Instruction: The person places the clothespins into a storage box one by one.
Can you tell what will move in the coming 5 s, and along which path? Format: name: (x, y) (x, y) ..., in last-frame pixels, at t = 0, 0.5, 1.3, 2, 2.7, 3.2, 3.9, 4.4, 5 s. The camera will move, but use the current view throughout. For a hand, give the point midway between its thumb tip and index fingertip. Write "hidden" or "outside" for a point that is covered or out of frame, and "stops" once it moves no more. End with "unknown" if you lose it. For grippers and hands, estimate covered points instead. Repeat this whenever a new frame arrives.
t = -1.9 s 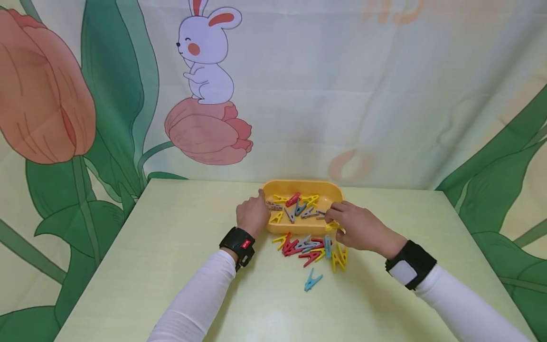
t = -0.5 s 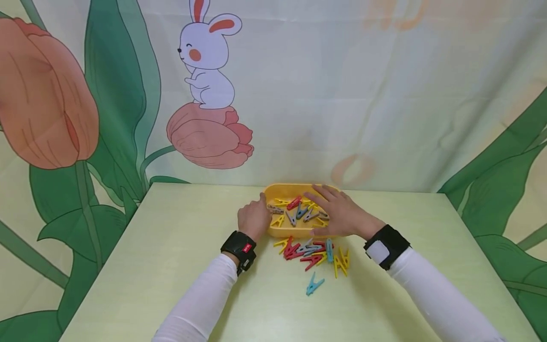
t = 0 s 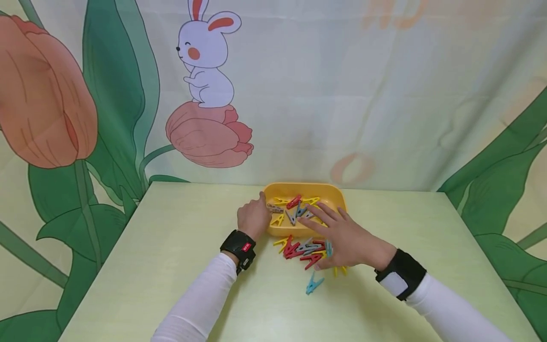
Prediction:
light blue clothespin: (313, 283) (313, 283) (314, 283) (322, 301) (323, 258) (317, 225) (312, 212) (310, 214) (302, 223)
right hand: (298, 235) (299, 274) (300, 290) (308, 289) (312, 251) (304, 224) (299, 209) (298, 211) (292, 222)

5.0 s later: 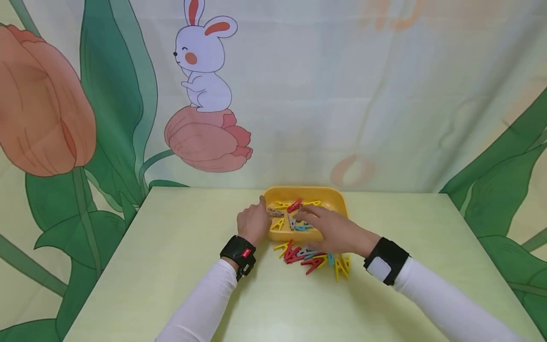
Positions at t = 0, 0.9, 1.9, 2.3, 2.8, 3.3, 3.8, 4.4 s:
yellow clothespin: (339, 269) (339, 269) (339, 269) (341, 269) (341, 286) (343, 296) (347, 266) (357, 221)
right hand: (292, 226) (307, 275) (323, 276) (323, 277) (326, 277) (324, 280) (331, 257) (340, 217)

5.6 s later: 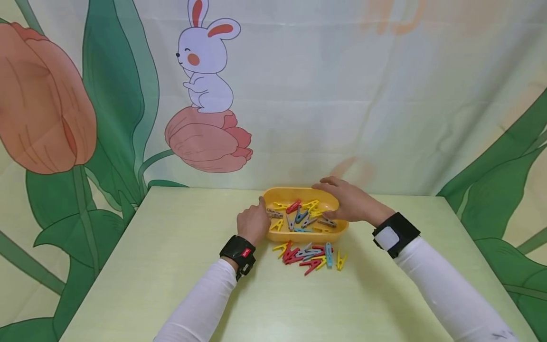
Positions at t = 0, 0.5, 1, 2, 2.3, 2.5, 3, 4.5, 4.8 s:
red clothespin: (288, 253) (288, 253) (288, 253) (288, 253) (287, 256) (288, 257) (289, 255) (301, 232) (301, 214)
right hand: (306, 199) (304, 215) (290, 248) (281, 252) (282, 250) (283, 250) (282, 251) (292, 233) (290, 215)

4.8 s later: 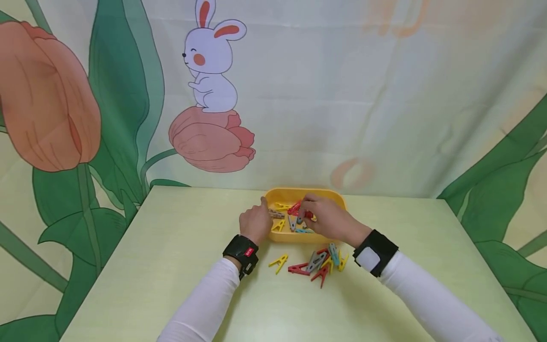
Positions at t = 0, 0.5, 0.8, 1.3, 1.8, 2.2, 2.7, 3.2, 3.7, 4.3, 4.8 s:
red clothespin: (303, 215) (294, 194) (282, 217) stops
red clothespin: (321, 275) (321, 275) (321, 275) (321, 275) (321, 275) (321, 275) (321, 275) (320, 277) (319, 280) (317, 278) (321, 257)
right hand: (293, 215) (284, 197) (278, 198) (286, 205) (295, 233) (304, 258) (305, 261) (304, 262) (302, 263) (300, 260) (310, 248)

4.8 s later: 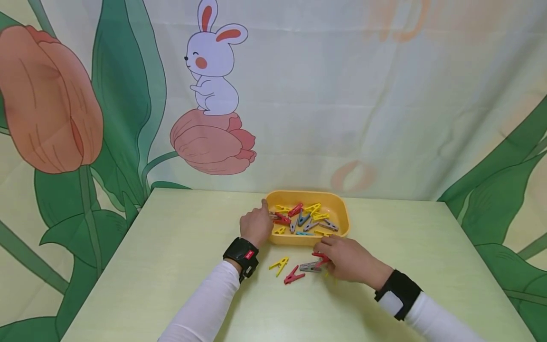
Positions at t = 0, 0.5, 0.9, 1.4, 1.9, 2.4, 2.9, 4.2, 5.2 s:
red clothespin: (321, 259) (330, 229) (335, 201) (335, 190) (322, 230) stops
right hand: (310, 251) (317, 225) (322, 202) (318, 188) (312, 196) (317, 225) (311, 260) (317, 271) (321, 257)

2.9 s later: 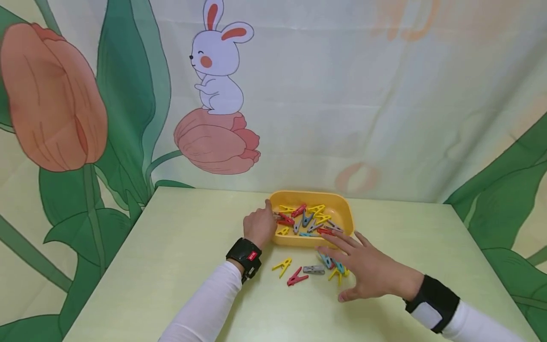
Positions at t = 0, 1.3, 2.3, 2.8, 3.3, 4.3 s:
light blue clothespin: (339, 266) hidden hidden hidden (330, 208) (302, 227)
right hand: (315, 262) (320, 273) (325, 259) (328, 229) (320, 207) (310, 219)

